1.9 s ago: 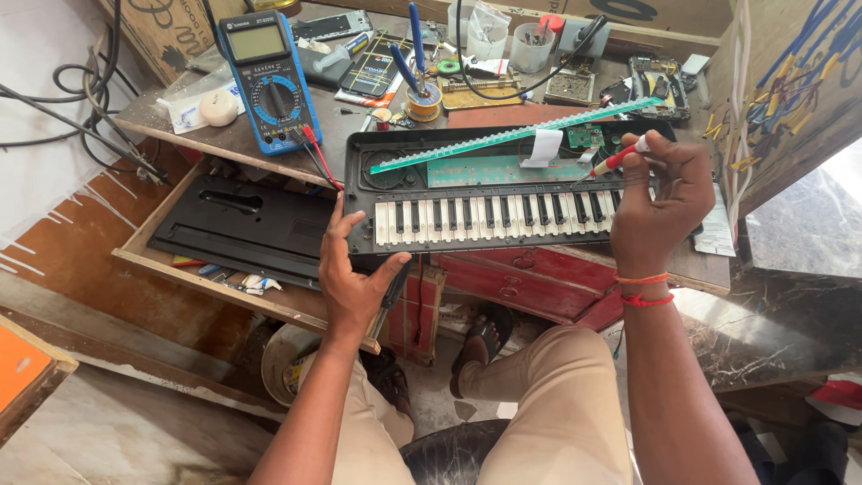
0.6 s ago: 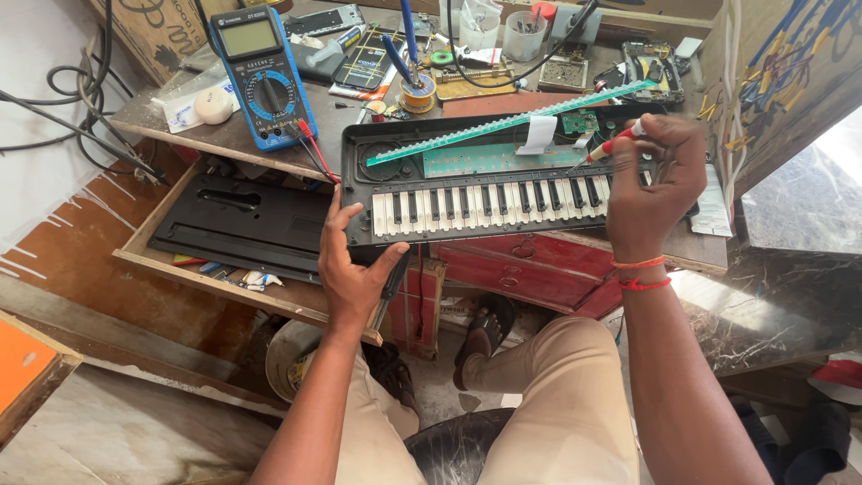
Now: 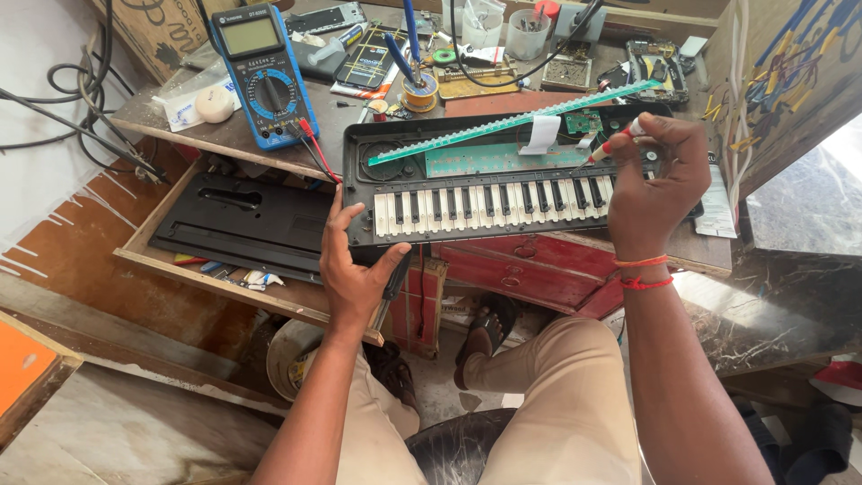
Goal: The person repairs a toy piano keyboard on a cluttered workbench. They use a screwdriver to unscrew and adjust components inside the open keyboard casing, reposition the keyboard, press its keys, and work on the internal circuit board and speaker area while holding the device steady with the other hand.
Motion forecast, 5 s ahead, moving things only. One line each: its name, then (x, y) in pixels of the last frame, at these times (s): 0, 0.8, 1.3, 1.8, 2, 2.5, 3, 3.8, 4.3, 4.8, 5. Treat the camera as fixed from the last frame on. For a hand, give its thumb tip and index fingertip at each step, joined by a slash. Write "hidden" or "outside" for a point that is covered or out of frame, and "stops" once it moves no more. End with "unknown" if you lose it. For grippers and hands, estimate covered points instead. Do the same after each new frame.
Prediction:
red screwdriver with white cap: (609, 145) (618, 154) (623, 153) (651, 156) (654, 156) (660, 158) (658, 158) (626, 151) (599, 147) (605, 153) (604, 154)
left hand: (411, 247)/(360, 206) (430, 214)/(411, 189) (563, 172)/(570, 166) (573, 167)/(561, 160) (571, 164)/(552, 159) (317, 261)/(316, 254) (334, 302)/(320, 301) (432, 217)/(417, 196) (545, 237)/(532, 198) (565, 243)/(560, 191) (565, 244)/(560, 193)
right hand: (613, 128)/(643, 125) (619, 149)/(658, 142) (627, 152)/(660, 142) (663, 158)/(705, 150) (665, 162)/(709, 151) (670, 162)/(703, 146) (670, 168)/(713, 152) (631, 151)/(674, 142) (597, 144)/(639, 137) (606, 148)/(644, 144) (606, 150)/(646, 144)

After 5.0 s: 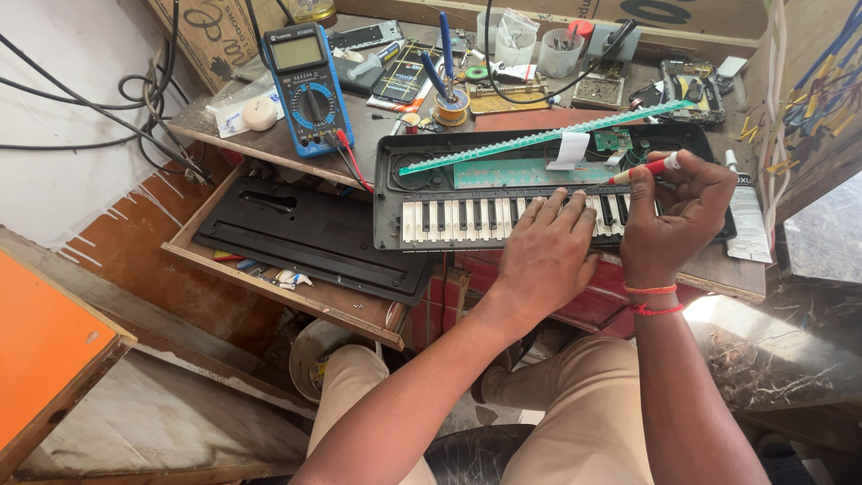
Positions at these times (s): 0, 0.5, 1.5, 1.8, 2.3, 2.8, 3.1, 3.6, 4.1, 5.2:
red screwdriver with white cap: (636, 172) (631, 162) (622, 159) (622, 163) (611, 165) (613, 158) (620, 158) (619, 157) (616, 158) (624, 155)
right hand: (638, 169)/(679, 163) (621, 160)/(667, 151) (631, 136)/(658, 134) (626, 139)/(661, 141) (609, 149)/(631, 144) (613, 137)/(645, 137) (626, 141)/(656, 137) (623, 144)/(651, 137) (626, 145)/(642, 140) (623, 142)/(659, 136)

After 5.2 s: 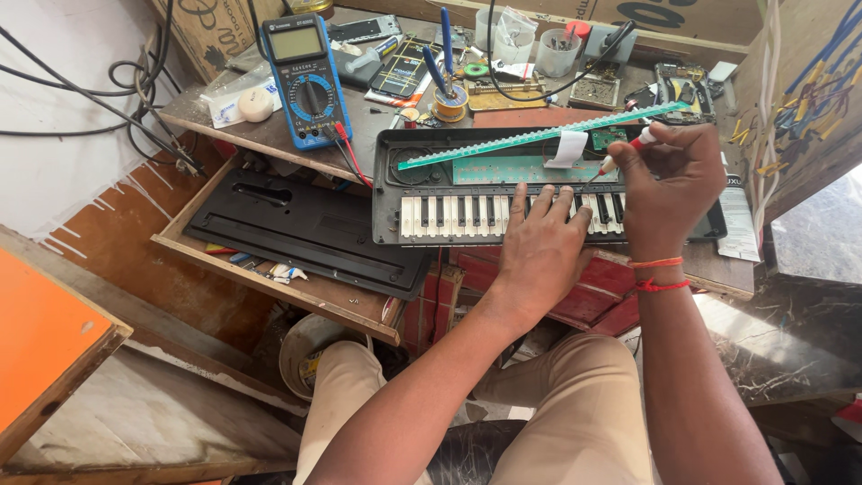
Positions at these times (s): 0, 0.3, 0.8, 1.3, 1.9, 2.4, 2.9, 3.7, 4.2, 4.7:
red screwdriver with white cap: (620, 155) (620, 153) (620, 151) (620, 157) (621, 153) (621, 157) (676, 177) (672, 180) stops
left hand: (586, 254)/(587, 207) (585, 253)/(588, 208) (586, 253)/(588, 207) (585, 254)/(588, 207) (588, 254)/(586, 209) (566, 179)/(580, 181) (566, 177)/(573, 187) (414, 195)/(404, 197) (347, 292)/(337, 261) (349, 292)/(337, 266)
right hand: (618, 142)/(653, 137) (617, 144)/(651, 142) (613, 152)/(650, 140) (621, 139)/(654, 131) (623, 147)/(651, 132) (633, 155)/(657, 138) (691, 182)/(730, 178) (690, 189)/(729, 177) (689, 195)/(730, 177) (686, 195)/(724, 179)

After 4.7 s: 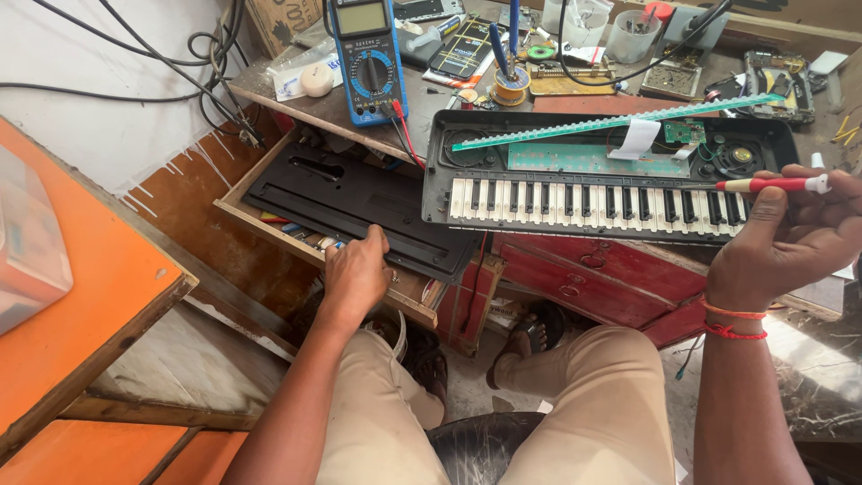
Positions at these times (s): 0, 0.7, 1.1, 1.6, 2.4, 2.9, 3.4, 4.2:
red screwdriver with white cap: (753, 185) (749, 183) (706, 169) (558, 145) (538, 146) (530, 139) (525, 138) (536, 132)
left hand: (391, 272)/(382, 245) (415, 233)/(400, 234) (456, 202)/(433, 188) (540, 240)/(484, 173) (532, 243)/(499, 173) stops
right hand: (769, 200)/(819, 184) (768, 194)/(825, 184) (717, 168)/(771, 164) (563, 137)/(597, 117) (541, 140)/(571, 122) (517, 140)/(549, 119) (525, 138)/(546, 116) (543, 116)/(559, 100)

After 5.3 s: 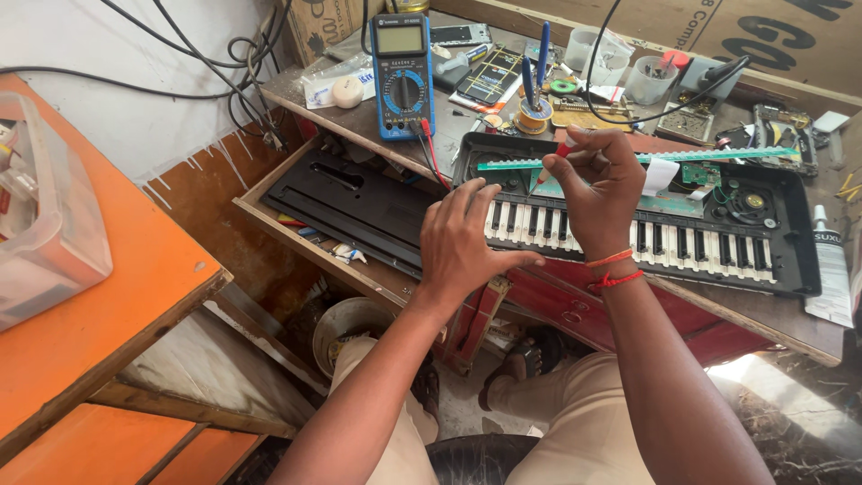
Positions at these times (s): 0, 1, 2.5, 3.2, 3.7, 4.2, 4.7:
red screwdriver with white cap: (551, 164) (564, 168) (562, 170) (542, 162) (529, 158) (550, 168) (552, 165)
left hand: (543, 265)/(493, 187) (516, 259)/(443, 185) (517, 260)/(448, 189) stops
right hand: (546, 159)/(570, 137) (569, 159)/(595, 142) (559, 151)/(591, 149) (534, 166)/(554, 144) (521, 151)/(528, 137) (550, 148)/(562, 138) (557, 145)/(573, 138)

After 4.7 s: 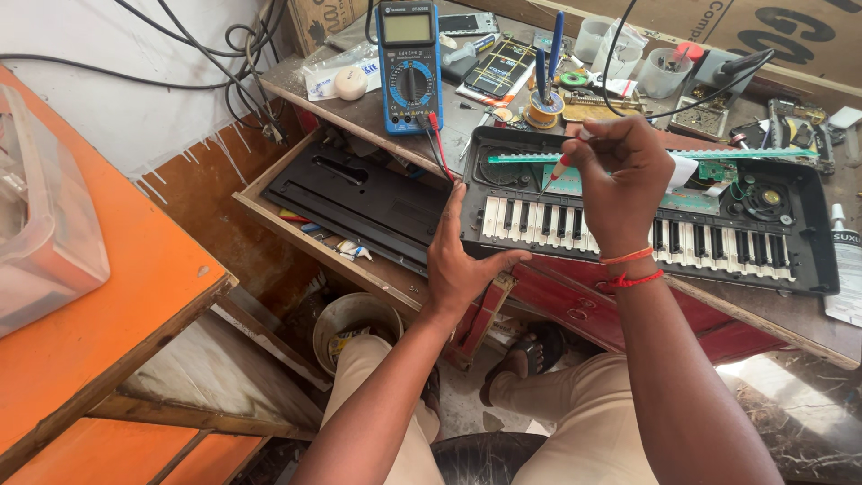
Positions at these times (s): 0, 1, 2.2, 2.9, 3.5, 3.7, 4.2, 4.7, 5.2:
red screwdriver with white cap: (564, 160) (564, 160) (570, 161) (661, 161) (762, 213) (764, 215) (765, 219) (768, 216) (573, 174)
left hand: (528, 258)/(458, 186) (528, 258)/(457, 185) (508, 203)/(494, 177) (537, 189)/(524, 191) (408, 259)/(403, 254) (395, 279)/(390, 272) (395, 279)/(390, 277) (435, 223)/(418, 220) (522, 251)/(473, 189)
right hand: (570, 140)/(587, 132) (558, 149)/(583, 133) (566, 159)/(592, 130) (665, 159)/(720, 148) (764, 213)/(829, 207) (766, 217)/(811, 209) (767, 219)/(813, 212) (772, 214)/(834, 205) (575, 169)/(617, 148)

